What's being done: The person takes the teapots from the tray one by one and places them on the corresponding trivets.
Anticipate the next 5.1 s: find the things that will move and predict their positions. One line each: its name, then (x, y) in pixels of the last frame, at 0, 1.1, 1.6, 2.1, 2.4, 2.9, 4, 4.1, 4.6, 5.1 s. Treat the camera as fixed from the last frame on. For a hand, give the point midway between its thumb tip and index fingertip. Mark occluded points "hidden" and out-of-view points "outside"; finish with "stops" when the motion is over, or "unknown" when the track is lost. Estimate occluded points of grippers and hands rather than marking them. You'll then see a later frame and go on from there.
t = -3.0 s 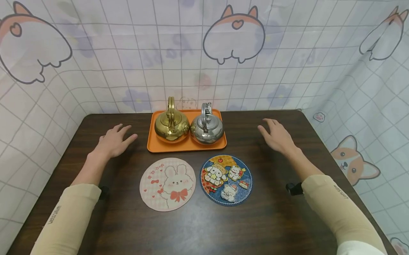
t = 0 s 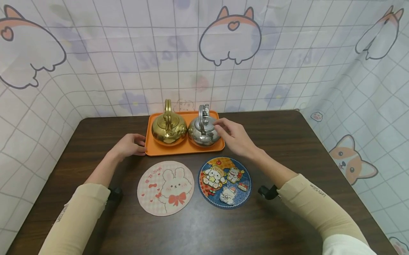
right hand: (213, 126) (194, 130) (185, 131) (179, 129) (177, 128) (174, 128) (168, 128) stops

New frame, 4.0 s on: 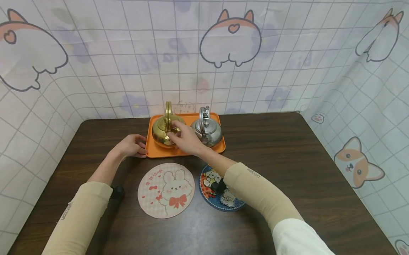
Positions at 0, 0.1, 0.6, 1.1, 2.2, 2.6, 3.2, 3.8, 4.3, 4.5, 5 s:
gold teapot: (169, 130) (169, 130) (169, 130) (169, 131) (167, 134) (167, 134) (166, 136) (164, 139) (163, 141) (163, 142) (165, 145)
right hand: (168, 129) (168, 129) (168, 130) (168, 130) (166, 133) (167, 133) (165, 134) (164, 137) (164, 139) (164, 140) (166, 145)

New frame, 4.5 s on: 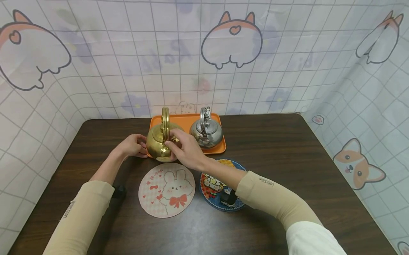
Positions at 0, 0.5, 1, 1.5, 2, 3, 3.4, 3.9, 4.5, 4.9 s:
gold teapot: (165, 142) (166, 145) (169, 148) (169, 153) (169, 156) (167, 166) (165, 171) (165, 176) stops
right hand: (165, 140) (167, 145) (170, 149) (170, 152) (170, 156) (168, 168) (167, 175) (166, 180) (166, 185) (168, 183)

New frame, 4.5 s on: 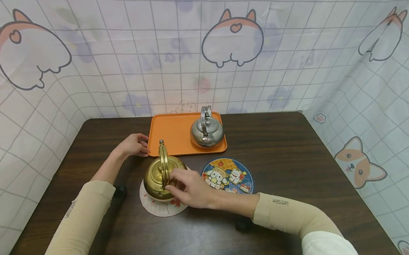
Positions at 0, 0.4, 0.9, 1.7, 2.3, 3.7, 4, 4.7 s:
right hand: (167, 184) (169, 182) (175, 176) (195, 160) (204, 147) (211, 131) (209, 130) (204, 129)

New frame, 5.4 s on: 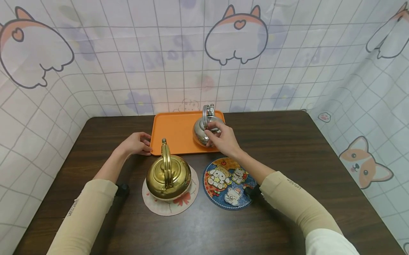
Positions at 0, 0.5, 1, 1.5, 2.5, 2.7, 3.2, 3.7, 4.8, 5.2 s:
silver teapot: (210, 130) (209, 131) (210, 131) (211, 129) (212, 128) (213, 128) (213, 128) (215, 128) (220, 129) (221, 129)
right hand: (205, 129) (204, 130) (206, 129) (208, 127) (210, 125) (211, 126) (212, 125) (213, 126) (218, 128) (220, 130)

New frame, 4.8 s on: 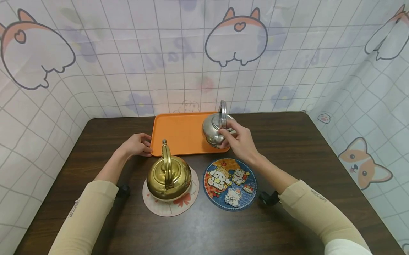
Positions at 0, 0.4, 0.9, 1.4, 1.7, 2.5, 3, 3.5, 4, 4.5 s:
silver teapot: (220, 130) (221, 130) (224, 132) (228, 135) (229, 138) (231, 144) (233, 148) (233, 154) (233, 161) (234, 167)
right hand: (218, 129) (221, 131) (224, 132) (228, 136) (229, 140) (233, 146) (234, 152) (234, 159) (235, 166) (235, 171)

